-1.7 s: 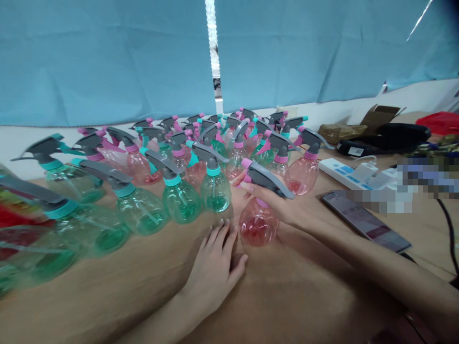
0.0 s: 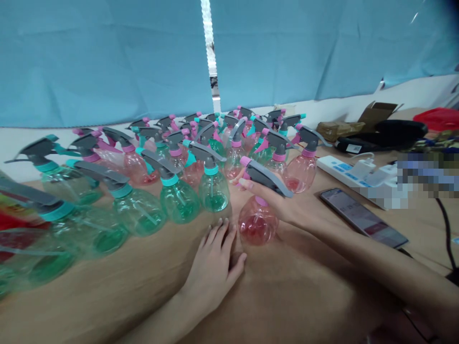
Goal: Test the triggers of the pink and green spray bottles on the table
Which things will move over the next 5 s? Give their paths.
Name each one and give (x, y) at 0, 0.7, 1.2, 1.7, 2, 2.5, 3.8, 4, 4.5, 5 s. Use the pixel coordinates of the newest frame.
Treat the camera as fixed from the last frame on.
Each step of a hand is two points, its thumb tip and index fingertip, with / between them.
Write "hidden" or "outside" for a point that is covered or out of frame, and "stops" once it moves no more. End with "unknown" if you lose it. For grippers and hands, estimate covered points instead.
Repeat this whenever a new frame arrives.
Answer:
right hand: (241, 183)/(240, 186) (238, 184)/(240, 187) (240, 183)/(236, 186) (240, 184)/(235, 183) (240, 183)/(235, 183) (242, 180)/(252, 194) (243, 183)/(242, 188) (242, 183)/(242, 188) (239, 185)/(241, 189) (243, 180)/(248, 192)

